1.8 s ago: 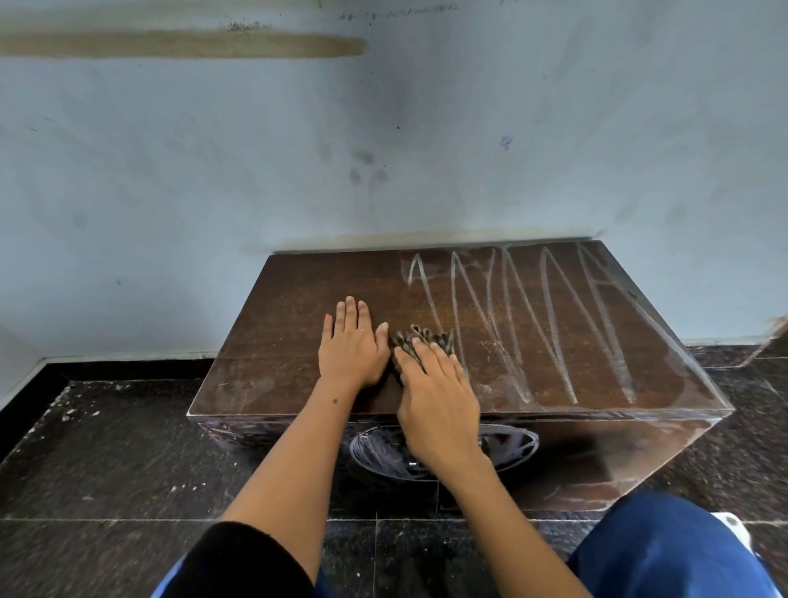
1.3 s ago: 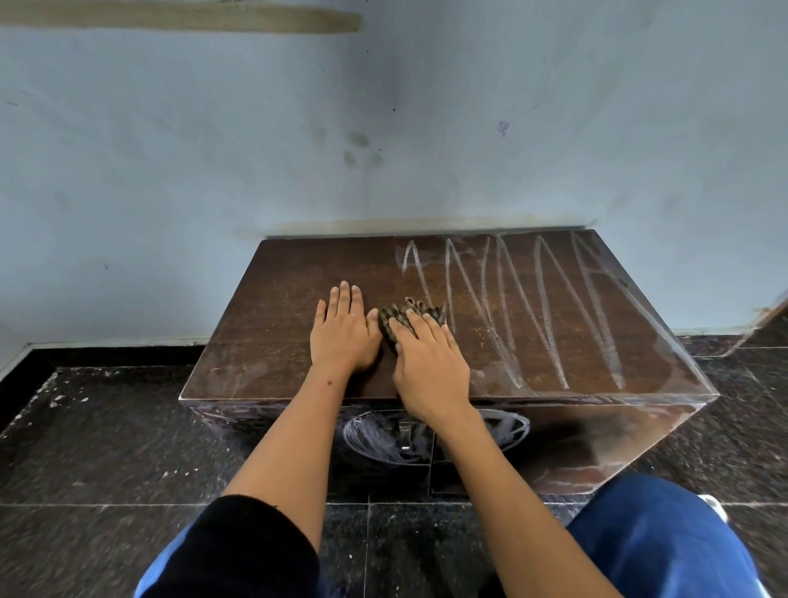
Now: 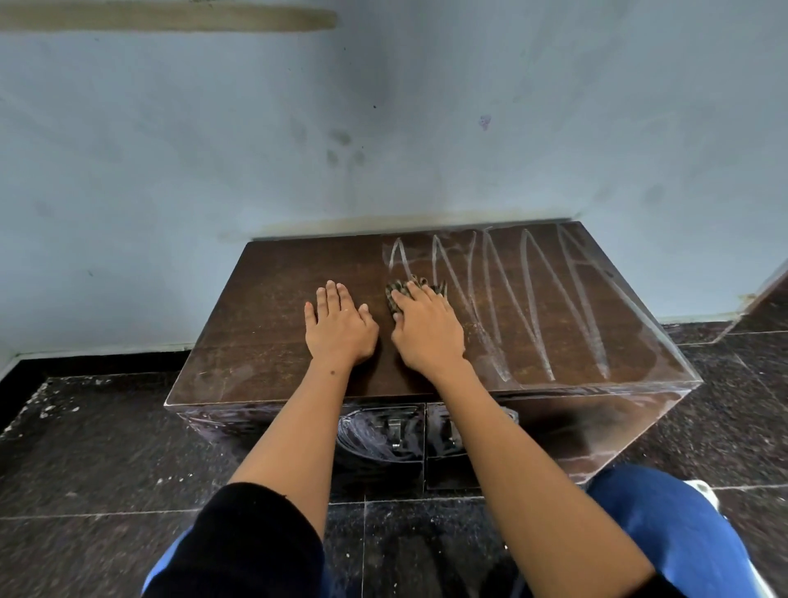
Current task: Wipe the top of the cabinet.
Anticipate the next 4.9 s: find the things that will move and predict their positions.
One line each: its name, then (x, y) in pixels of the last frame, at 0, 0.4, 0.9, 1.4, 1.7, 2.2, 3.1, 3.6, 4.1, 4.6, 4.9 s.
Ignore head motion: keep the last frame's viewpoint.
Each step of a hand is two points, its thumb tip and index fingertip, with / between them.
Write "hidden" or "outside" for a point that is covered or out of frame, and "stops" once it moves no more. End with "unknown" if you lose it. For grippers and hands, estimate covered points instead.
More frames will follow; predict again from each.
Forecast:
dark checkered cleaning cloth: (415, 290) (415, 292) (416, 287) (410, 271) (416, 287) (410, 279) (375, 228) (378, 228) (428, 234) (434, 224) (445, 269)
left hand: (361, 305)/(337, 283) (366, 302)/(338, 280) (371, 300)/(351, 275) stops
right hand: (398, 311)/(396, 285) (401, 315)/(396, 289) (401, 307)/(396, 283) (393, 290)/(390, 268) (402, 314)/(402, 294) (397, 299)/(395, 279) (364, 250)/(359, 232) (367, 251)/(362, 231) (420, 253)/(417, 230) (422, 243)/(419, 223) (436, 287)/(431, 265)

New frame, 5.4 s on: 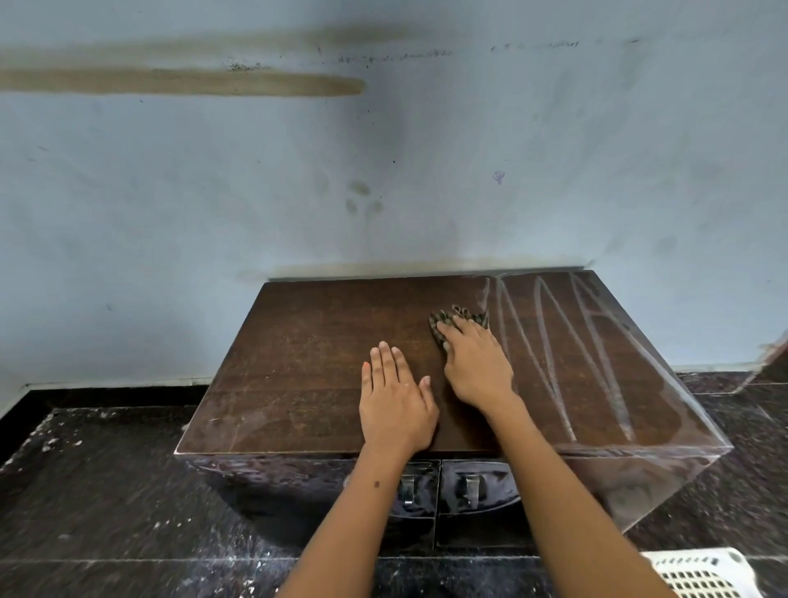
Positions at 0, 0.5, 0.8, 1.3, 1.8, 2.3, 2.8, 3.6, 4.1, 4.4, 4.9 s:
dark checkered cleaning cloth: (457, 319) (467, 326) (485, 364) (495, 364) (505, 370) (513, 371) (510, 357) (528, 369) (533, 363) (517, 326) (511, 320)
left hand: (422, 372)/(390, 342) (431, 378)/(410, 342) (432, 373)/(408, 339) (444, 361)/(423, 330) (445, 362)/(423, 331) (445, 362)/(423, 332) (447, 362)/(423, 332) (469, 358)/(446, 329) stops
right hand: (450, 339)/(443, 316) (457, 346)/(451, 320) (477, 386)/(466, 358) (486, 390)/(475, 359) (487, 404)/(483, 365) (499, 403)/(491, 361) (499, 384)/(491, 349) (519, 396)/(506, 364) (523, 389)/(513, 360) (510, 346)/(497, 325) (502, 339)/(489, 318)

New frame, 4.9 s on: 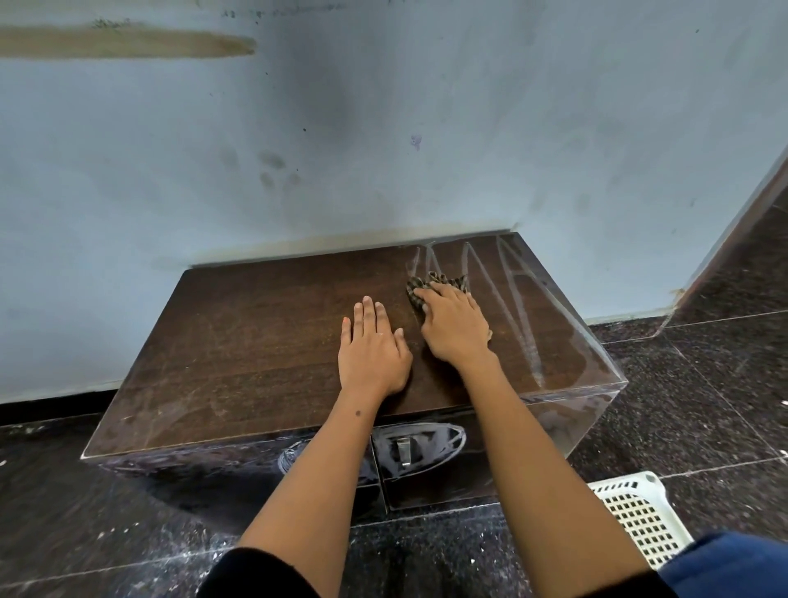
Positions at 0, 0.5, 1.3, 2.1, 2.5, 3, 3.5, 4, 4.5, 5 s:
dark checkered cleaning cloth: (436, 286) (435, 284) (441, 303) (426, 265) (423, 253) (428, 243) (439, 234) (439, 235) (456, 275) (474, 298)
right hand: (428, 305)/(416, 286) (424, 304)/(416, 282) (431, 325)/(422, 300) (414, 287)/(410, 263) (409, 273)/(403, 251) (415, 263)/(413, 242) (426, 253)/(422, 232) (432, 248)/(423, 231) (448, 293)/(438, 272) (466, 320)/(454, 297)

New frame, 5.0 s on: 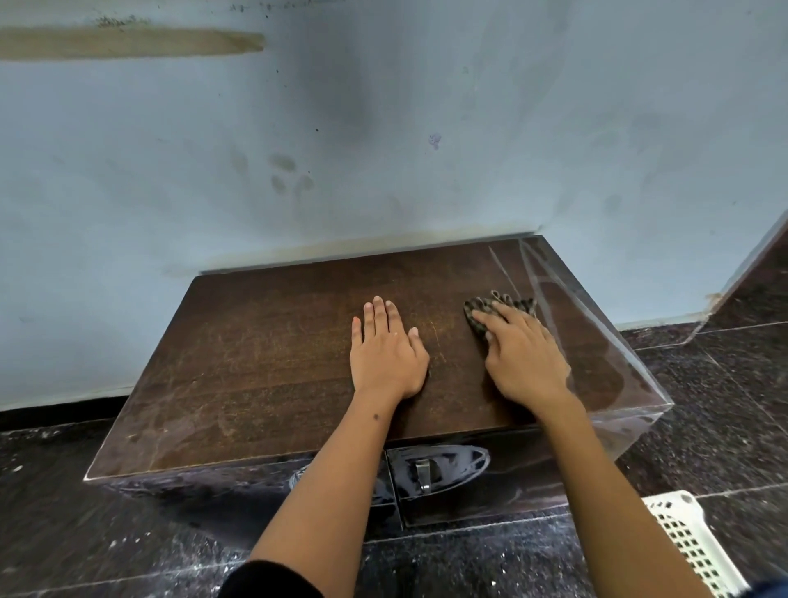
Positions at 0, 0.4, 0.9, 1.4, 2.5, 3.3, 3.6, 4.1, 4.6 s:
dark checkered cleaning cloth: (497, 307) (512, 329) (518, 332) (538, 334) (549, 313) (553, 325) (542, 298) (535, 280) (503, 245)
left hand: (410, 326)/(385, 298) (415, 332)/(387, 305) (449, 355)/(413, 321) (473, 346)/(443, 310) (469, 343)/(442, 310) stops
right hand: (489, 331)/(475, 305) (504, 355)/(487, 327) (511, 357)/(494, 331) (530, 362)/(513, 333) (547, 337)/(526, 310) (553, 350)/(530, 323) (541, 324)/(524, 297) (531, 301)/(516, 275) (486, 265)/(480, 244)

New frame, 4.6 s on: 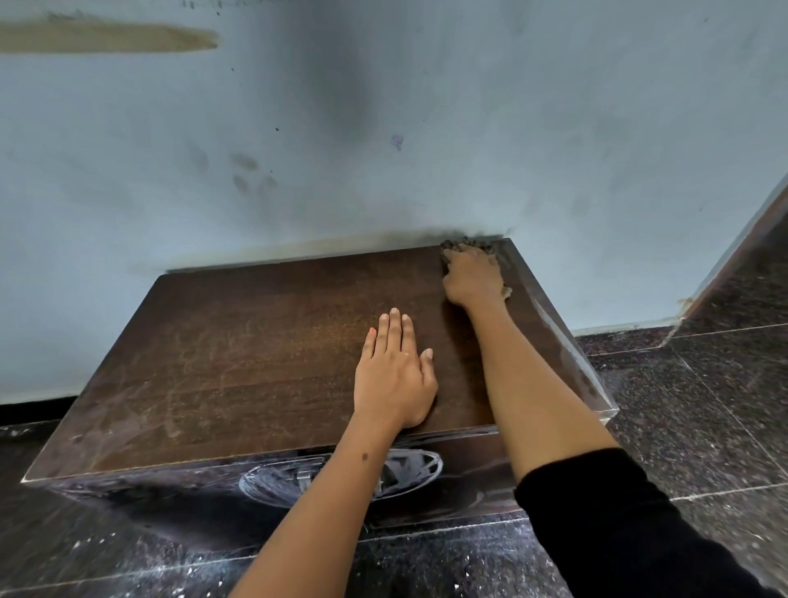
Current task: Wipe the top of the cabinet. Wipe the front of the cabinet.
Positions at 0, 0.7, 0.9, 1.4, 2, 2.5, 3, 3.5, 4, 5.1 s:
dark checkered cleaning cloth: (468, 248) (466, 237) (495, 234) (500, 234) (521, 274) (540, 310) (557, 341) (571, 353) (571, 358) (488, 426)
left hand: (424, 345)/(403, 308) (425, 344)/(403, 308) (425, 344)/(405, 308) (424, 343)/(403, 308) (424, 344)/(403, 309) (424, 345)/(403, 310) (424, 346)/(402, 311) (424, 346)/(403, 312) (422, 362)/(402, 327) (293, 496)/(287, 431)
right hand: (451, 268)/(446, 247) (466, 259)/(448, 243) (500, 258)/(483, 237) (503, 254)/(488, 234) (526, 296)/(510, 271) (549, 336)/(526, 308) (565, 374)/(544, 343) (578, 388)/(557, 352) (578, 394)/(552, 355) (465, 466)/(464, 430)

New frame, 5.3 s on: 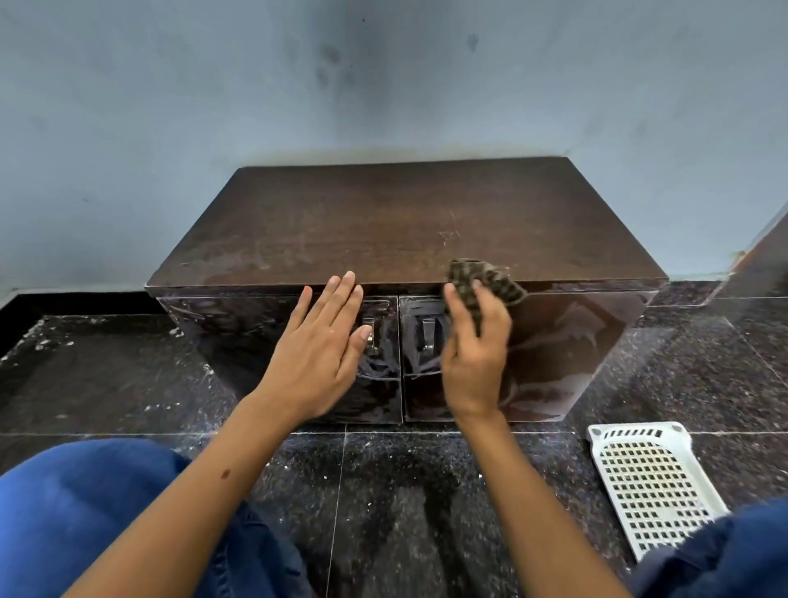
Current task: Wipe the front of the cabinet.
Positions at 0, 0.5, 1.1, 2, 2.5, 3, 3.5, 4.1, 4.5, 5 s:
dark checkered cleaning cloth: (483, 284) (508, 286) (521, 283) (645, 289) (579, 292) (396, 285) (352, 291) (318, 290) (211, 289) (215, 292)
left hand: (368, 325)/(359, 281) (371, 332)/(360, 280) (400, 329)/(383, 275) (422, 326)/(409, 273) (407, 323)/(395, 269) (316, 310)/(289, 265) (255, 308)/(230, 270) (199, 291)/(174, 270) (119, 291)/(145, 293) (87, 302)/(125, 314)
right hand: (459, 315)/(456, 285) (486, 316)/(485, 286) (496, 318)/(499, 286) (613, 317)/(632, 285) (550, 324)/(561, 291) (388, 323)/(377, 289) (345, 327)/(331, 293) (315, 327)/(293, 295) (201, 333)/(183, 307) (206, 322)/(193, 305)

